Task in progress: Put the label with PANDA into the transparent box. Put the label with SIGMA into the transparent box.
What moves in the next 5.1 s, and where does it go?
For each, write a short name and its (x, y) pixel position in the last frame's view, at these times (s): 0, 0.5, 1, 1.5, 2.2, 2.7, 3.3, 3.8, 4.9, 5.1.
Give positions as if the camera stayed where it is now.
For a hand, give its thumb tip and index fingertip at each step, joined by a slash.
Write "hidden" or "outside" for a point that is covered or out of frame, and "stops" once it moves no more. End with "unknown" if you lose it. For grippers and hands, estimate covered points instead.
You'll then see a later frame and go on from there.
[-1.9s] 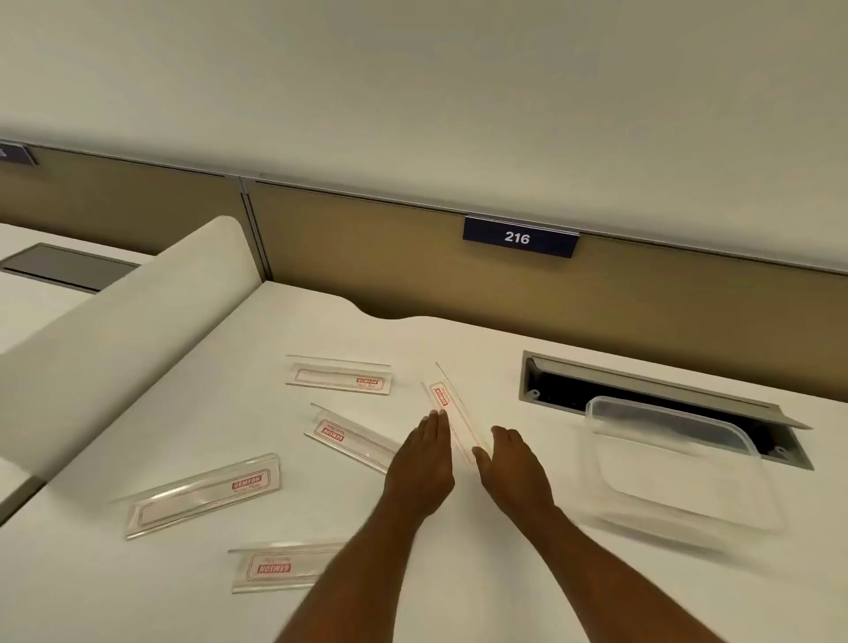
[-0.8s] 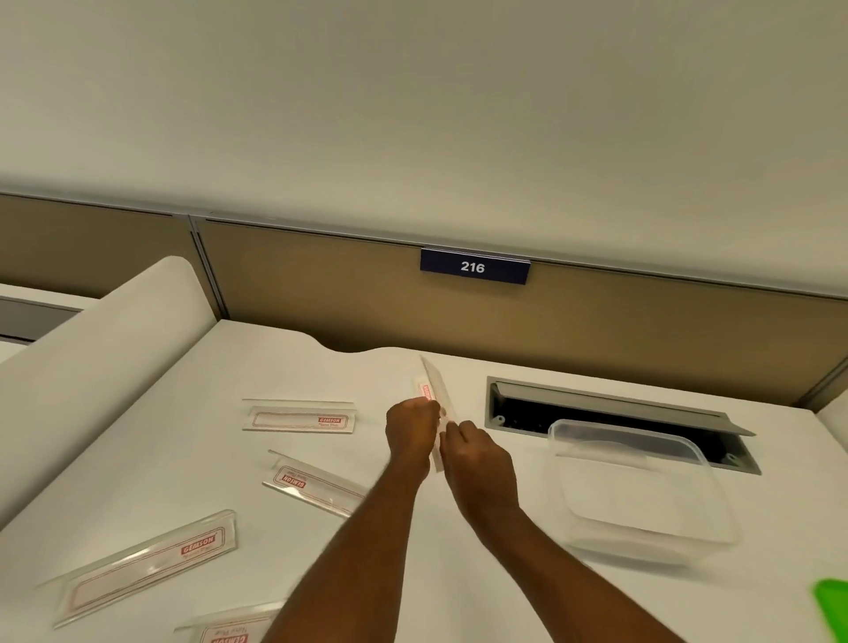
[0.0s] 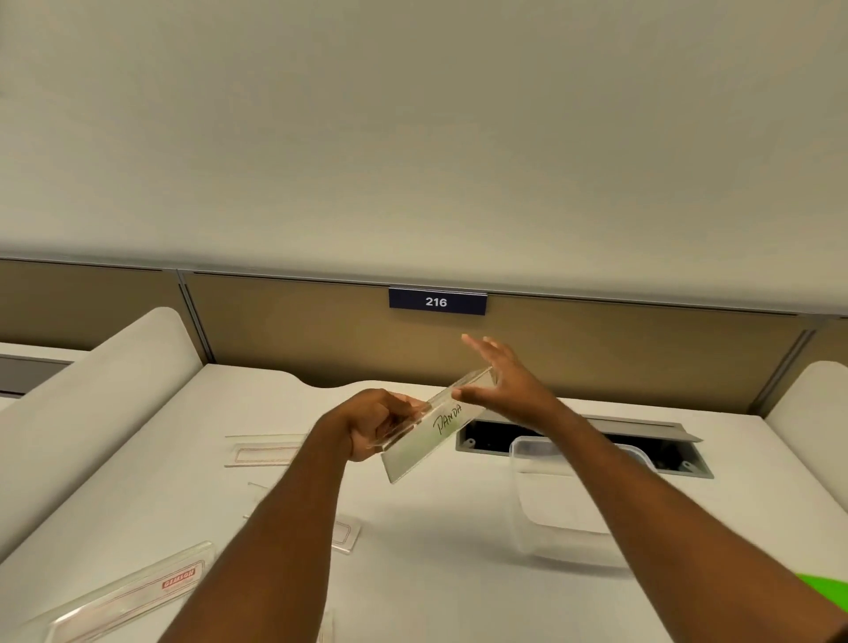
clear label marked PANDA: (440, 427) (502, 418) (577, 445) (592, 471) (581, 484) (574, 492) stops
clear label marked SIGMA: (338, 532) (338, 532) (338, 532) (338, 532) (338, 532) (338, 532) (338, 532) (338, 532) (301, 505) (324, 477)
left hand: (415, 412)/(432, 417) (470, 429)/(475, 418) (537, 444)/(536, 426) (538, 459)/(542, 453) (540, 469)/(540, 458) (534, 472)/(533, 457) (570, 467)/(562, 450) (388, 464)/(383, 424) (286, 505)/(287, 478) (321, 471)/(318, 437)
right hand: (451, 392)/(461, 338) (531, 409)/(531, 392) (622, 453)/(610, 428) (631, 480)/(622, 458) (616, 483)/(612, 468) (613, 486)/(608, 474) (584, 454)/(585, 448) (417, 455)/(429, 439) (366, 504)/(355, 503) (344, 456)/(342, 456)

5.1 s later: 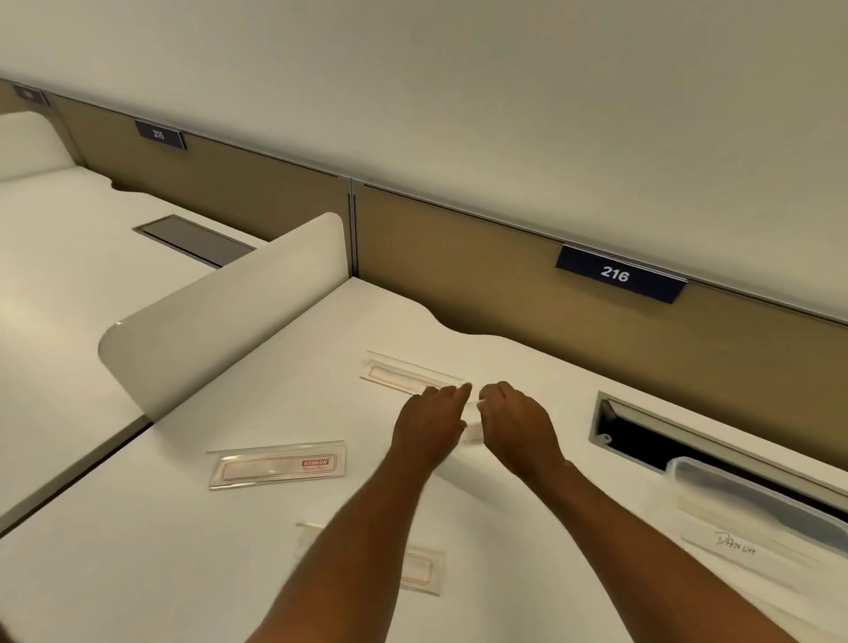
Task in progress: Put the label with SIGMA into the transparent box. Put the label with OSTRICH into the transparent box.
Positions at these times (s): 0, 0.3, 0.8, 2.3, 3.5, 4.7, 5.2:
clear label marked SIGMA: (470, 427) (522, 421) (594, 388) (754, 536) (730, 542) stops
clear label marked OSTRICH: (404, 565) (404, 565) (404, 565) (404, 565) (404, 565) (404, 565) (355, 583)
left hand: (463, 418)/(466, 384) (523, 393)/(514, 395) (584, 381)/(594, 376) (727, 504)/(711, 484) (712, 513)/(705, 491) (385, 534)/(379, 477) (365, 534)/(378, 530)
right hand: (491, 412)/(490, 412) (538, 370)/(538, 382) (655, 454)/(638, 424) (827, 577)/(823, 535) (790, 553)/(786, 534) (422, 441)/(440, 410) (418, 448)/(434, 427)

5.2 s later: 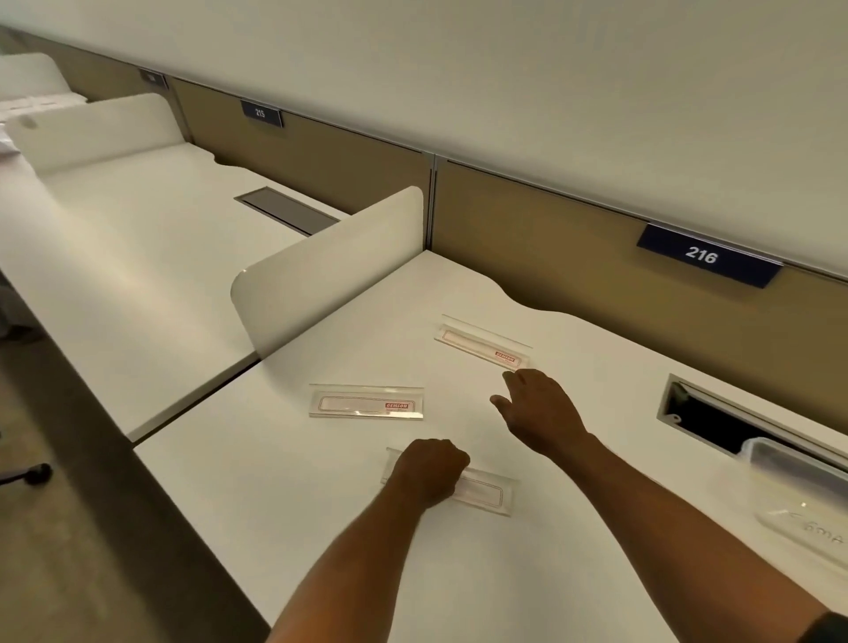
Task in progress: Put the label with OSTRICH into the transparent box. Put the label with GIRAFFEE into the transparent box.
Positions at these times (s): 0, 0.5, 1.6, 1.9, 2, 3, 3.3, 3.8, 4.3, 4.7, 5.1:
clear label marked OSTRICH: (453, 484) (474, 380) (668, 401) (779, 445) (815, 460) outside (837, 571) (826, 574) stops
left hand: (443, 466)/(453, 465) (459, 375)/(470, 371) (627, 368)/(608, 360) (735, 417)/(705, 397) (769, 433)/(735, 409) (795, 530)/(789, 502) (768, 527)/(773, 508) (769, 515)/(767, 508) (808, 468)/(797, 439) (549, 416)/(540, 383) (411, 390)/(413, 378)
right hand: (496, 397)/(510, 381) (503, 420)/(496, 405) (695, 447)/(693, 425) (812, 489)/(805, 458) outside/(840, 470) outside outside outside (838, 466)/(830, 457) (581, 412)/(585, 388) (438, 400)/(448, 384)

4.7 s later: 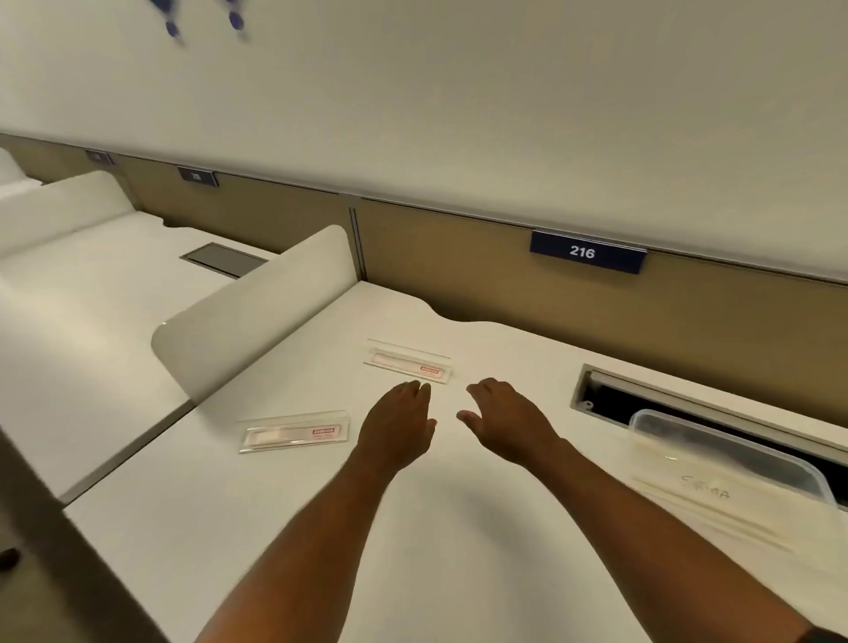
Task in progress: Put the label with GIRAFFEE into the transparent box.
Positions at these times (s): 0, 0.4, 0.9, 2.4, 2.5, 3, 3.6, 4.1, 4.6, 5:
clear label marked GIRAFFEE: (294, 432) (294, 432) (310, 441) (516, 372) (538, 380) (676, 453) (714, 500) (702, 516) (699, 523) (699, 526)
left hand: (436, 416)/(428, 388) (317, 412)/(321, 400) (307, 415)/(311, 412) (473, 327)/(470, 315) (495, 342)/(491, 331) (628, 436)/(622, 409) (666, 479)/(667, 451) (654, 461)/(652, 465) (650, 472)/(654, 465) (645, 480)/(651, 466)
right hand: (461, 408)/(470, 387) (340, 418)/(355, 402) (325, 407)/(336, 396) (535, 389)/(526, 379) (566, 397)/(556, 386) (744, 476)/(724, 448) (795, 526)/(777, 490) (764, 537)/(750, 502) (756, 541)/(741, 508) (753, 542)/(740, 508)

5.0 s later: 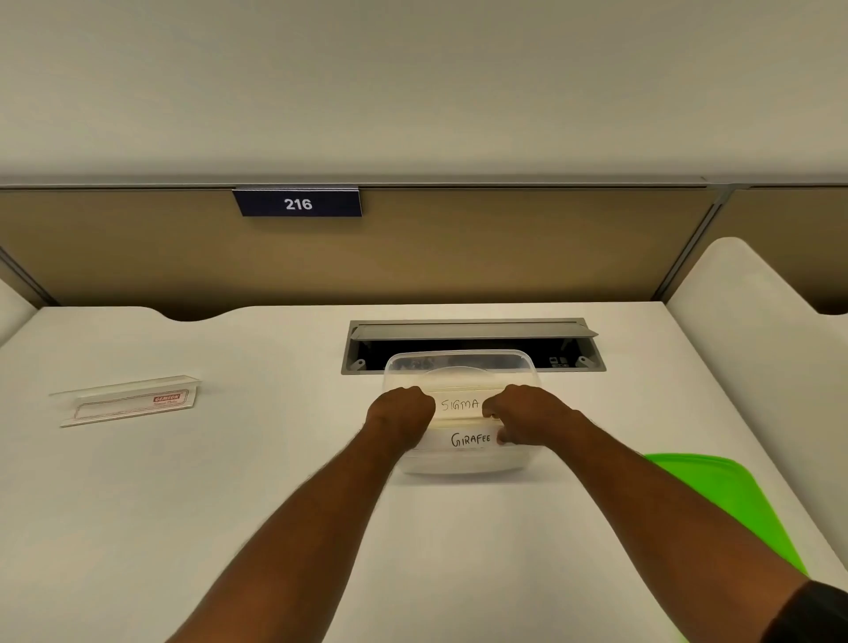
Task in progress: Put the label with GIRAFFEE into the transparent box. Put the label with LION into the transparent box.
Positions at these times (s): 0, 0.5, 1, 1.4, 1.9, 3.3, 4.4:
clear label marked LION: (129, 400) (129, 400) (129, 400) (139, 398) (149, 367) (328, 359) (458, 391)
left hand: (407, 426)/(412, 408) (318, 387)/(304, 369) (110, 427)/(88, 386) (116, 406)/(113, 370) (106, 359)/(119, 350) (267, 353)/(264, 343) (410, 371)/(415, 367)
right hand: (498, 437)/(487, 411) (357, 365)/(367, 356) (143, 414)/(169, 388) (134, 404)/(155, 387) (135, 414)/(160, 423) (364, 375)/(363, 346) (497, 394)/(486, 368)

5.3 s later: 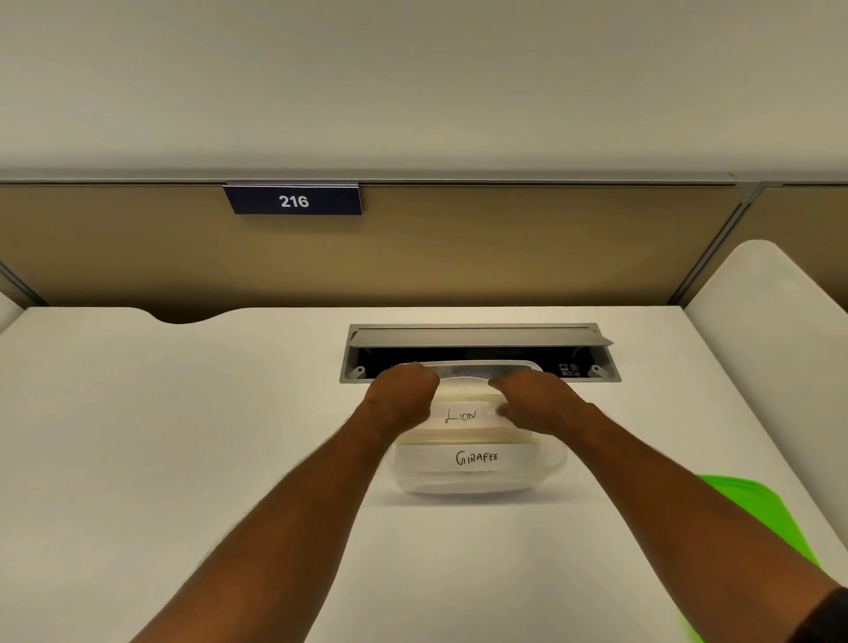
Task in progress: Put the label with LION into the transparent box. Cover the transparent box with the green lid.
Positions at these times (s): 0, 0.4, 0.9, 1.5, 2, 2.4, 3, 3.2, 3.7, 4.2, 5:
clear label marked GIRAFFEE: (470, 457) (470, 457) (441, 491) (373, 627) outside outside stops
clear label marked LION: (464, 414) (463, 417) (437, 444) (379, 551) (365, 572) (371, 580) stops
transparent plastic box: (476, 430) (470, 428) (443, 451) (397, 547) (385, 571) (381, 579) stops
green plastic lid: (753, 530) (753, 530) (753, 530) (753, 530) (753, 530) (753, 530) (753, 530) (753, 530) (718, 556) (659, 453) (559, 398)
left hand: (427, 390)/(434, 377) (390, 397)/(383, 391) (340, 434)/(341, 445) (271, 528)/(265, 549) (271, 538)/(269, 554) (295, 502)/(274, 487) (450, 493)/(445, 449) (526, 489)/(520, 454) (591, 510)/(589, 495) (557, 460)/(557, 441) (488, 336)/(506, 348)
right hand: (499, 406)/(494, 385) (536, 389)/(546, 384) (526, 431)/(525, 406) (503, 520)/(494, 496) (494, 536)/(488, 509) (480, 497)/(513, 486) (622, 516)/(647, 513) (655, 526)/(675, 521) (673, 565)/(683, 556) (676, 492)/(682, 478) (618, 344)/(618, 330)

